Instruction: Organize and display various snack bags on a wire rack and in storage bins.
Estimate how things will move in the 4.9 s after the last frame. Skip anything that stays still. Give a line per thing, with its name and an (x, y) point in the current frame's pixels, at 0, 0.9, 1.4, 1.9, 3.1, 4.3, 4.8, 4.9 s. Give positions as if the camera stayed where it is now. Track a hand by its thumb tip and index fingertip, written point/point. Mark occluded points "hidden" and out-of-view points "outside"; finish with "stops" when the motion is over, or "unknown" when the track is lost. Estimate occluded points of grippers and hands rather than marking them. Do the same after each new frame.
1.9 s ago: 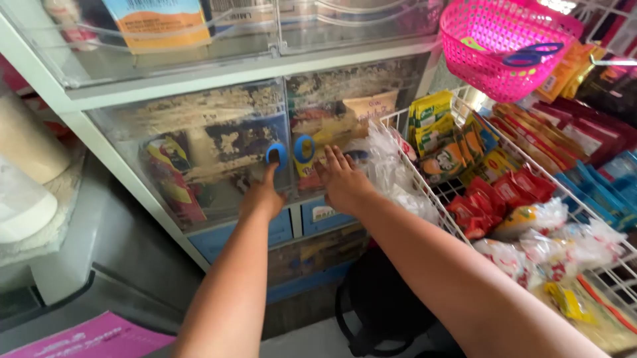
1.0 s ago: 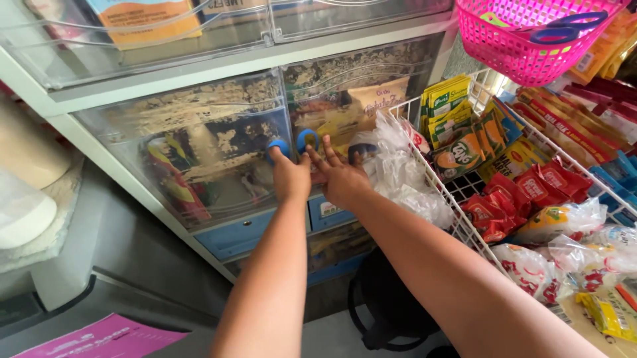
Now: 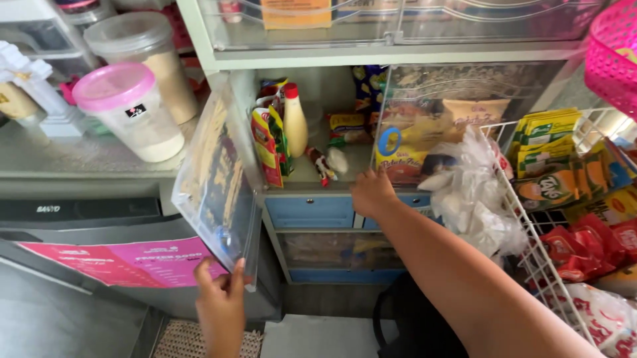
clear cabinet door with blue handle: (217, 184) (190, 165) stops
small red and white packet: (320, 165) (320, 165) (307, 159) (314, 130) hidden hidden (279, 104) (279, 104)
small white plastic pouch: (337, 159) (337, 159) (323, 161) (332, 154) hidden hidden (308, 98) (308, 98)
green Potato Fries bag: hidden hidden hidden hidden hidden (321, 184) (329, 211) (327, 209)
bunch of yellow and tan snack bags: (406, 154) (406, 154) (406, 154) (406, 154) (406, 154) (406, 154) (406, 154) (371, 138)
left hand: (243, 267)/(224, 266) (316, 189)/(303, 185) (319, 178)/(312, 183) (318, 147)/(304, 143) (322, 104)/(321, 106) (318, 112)/(307, 101) (354, 134)/(359, 117) (356, 139)/(360, 118)
right hand: (359, 200)/(357, 189) (331, 178)/(331, 162) (327, 172)/(341, 169) (335, 181)/(335, 169) (312, 134)/(312, 130) (332, 189)/(334, 182) (349, 217)/(345, 200) (345, 215)/(340, 195)

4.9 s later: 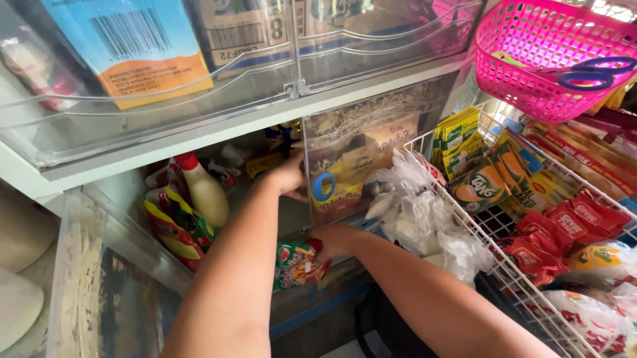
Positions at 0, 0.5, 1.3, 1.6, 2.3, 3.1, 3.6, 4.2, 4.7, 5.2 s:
green Potato Fries bag: (299, 265) (298, 264) (309, 264) (360, 275) outside outside outside outside stops
bunch of yellow and tan snack bags: (336, 184) (328, 189) (283, 186) (327, 235) outside outside outside outside stops
left hand: (316, 180)/(315, 156) (313, 189)/(320, 174) (262, 177)/(257, 169) (282, 212)/(281, 198) outside outside outside (322, 181)/(309, 182) (306, 130)/(284, 116) (309, 152)/(268, 124)
right hand: (320, 268)/(310, 244) (317, 265)/(310, 241) (329, 281)/(329, 252) (380, 307)/(378, 274) outside outside outside (505, 303)/(493, 288) (307, 246)/(295, 227) (290, 233)/(286, 201)

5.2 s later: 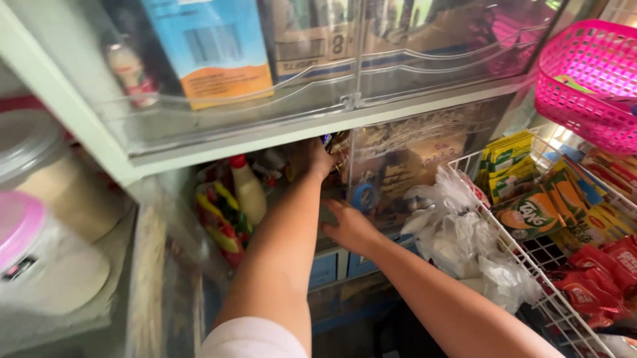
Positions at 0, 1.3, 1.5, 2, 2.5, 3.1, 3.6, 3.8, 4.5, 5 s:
purple Cheese Ring bag: (326, 141) (351, 280) (351, 290) (407, 280) outside hidden hidden hidden hidden hidden
shiny gold snack bag: (338, 144) (389, 264) (388, 264) outside hidden hidden hidden hidden hidden hidden
left hand: (346, 157)/(311, 129) (361, 226)/(356, 238) (355, 251)/(358, 247) (411, 261)/(399, 233) outside unknown
right hand: (322, 229)/(321, 200) (398, 256)/(385, 251) (395, 257)/(382, 260) outside outside unknown

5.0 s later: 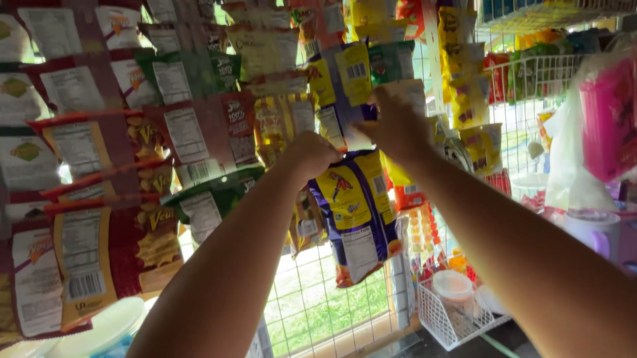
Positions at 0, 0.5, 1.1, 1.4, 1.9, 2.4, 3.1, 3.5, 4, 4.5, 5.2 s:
purple Cheese Ring bag: (356, 214) (370, 195) (373, 155) (367, 149) (367, 153) (367, 150) (362, 152) (360, 154) (354, 155) (354, 156) (352, 167)
left hand: (343, 157)/(335, 158) (359, 146)/(354, 148) (365, 107)/(361, 107) (358, 100)/(352, 100) (349, 102)/(347, 104) (356, 95)/(348, 97) (346, 102)/(337, 107) (348, 110)/(343, 109) (342, 109)/(343, 110) (345, 131)/(331, 111) (340, 171)/(348, 142)
right hand: (353, 128)/(372, 101) (394, 108)/(389, 88) (391, 109)/(388, 100) (389, 113)/(380, 95) (388, 96)/(373, 88) (385, 95)/(370, 91) (370, 120)/(357, 103) (368, 121)/(356, 108) (356, 168)/(359, 138) (354, 183)/(365, 152) (348, 199)/(368, 151)

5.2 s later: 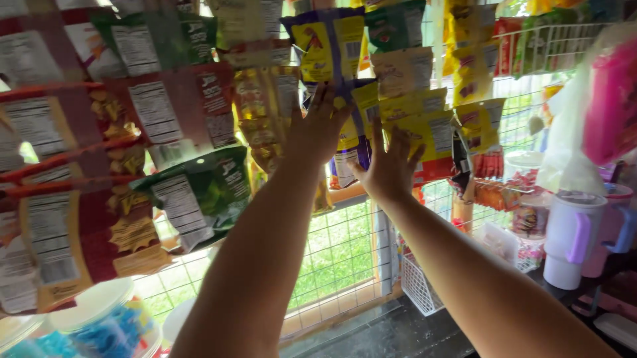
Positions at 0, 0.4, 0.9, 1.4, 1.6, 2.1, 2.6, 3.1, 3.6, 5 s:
left hand: (340, 134)/(353, 101) (338, 180)/(328, 140) (225, 185)/(203, 148) (173, 176)/(182, 158) (194, 177)/(201, 165) (187, 186)/(172, 175) (124, 210)/(47, 187) (55, 204)/(39, 211) (89, 204)/(52, 177) unknown
right hand: (347, 167)/(374, 114) (347, 171)/(367, 125) (311, 134)/(341, 94) (266, 198)/(257, 156) (237, 205)/(228, 161) (231, 179)/(243, 171) (195, 185)/(187, 152) (142, 231)/(135, 197) (127, 235)/(115, 193) outside

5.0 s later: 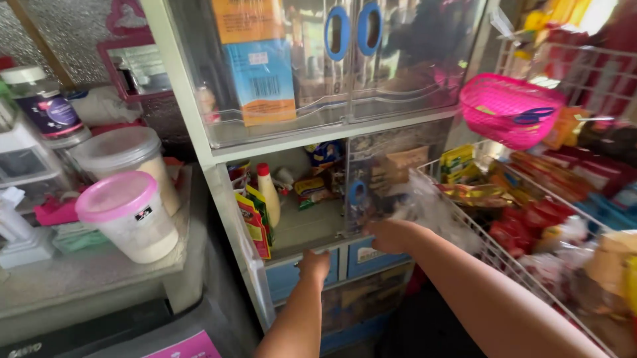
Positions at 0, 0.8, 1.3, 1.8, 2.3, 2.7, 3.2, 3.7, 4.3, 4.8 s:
tan Potato Fries bag bunched with a green bag: hidden hidden hidden hidden (301, 177) (291, 201) (332, 237) (365, 244) (350, 249) (377, 257)
green and red snack bag: hidden hidden hidden hidden hidden hidden hidden (321, 208) (324, 270) (384, 285)
left hand: (329, 250)/(313, 250) (358, 152)/(350, 138) (360, 154)/(354, 143) (328, 163)/(322, 156) (297, 180)/(284, 177) (286, 212)/(277, 205) (287, 207)/(301, 203) (332, 193)/(334, 190) (318, 243)/(326, 242) (330, 188)/(331, 186)
right hand: (374, 246)/(364, 233) (370, 226)/(367, 227) (339, 238)/(328, 238) (340, 238)/(331, 234) (315, 231)/(309, 223) (308, 217)/(321, 189) (337, 232)/(329, 214) (362, 231)/(353, 226) (345, 223)/(336, 220) (363, 237)/(358, 238)

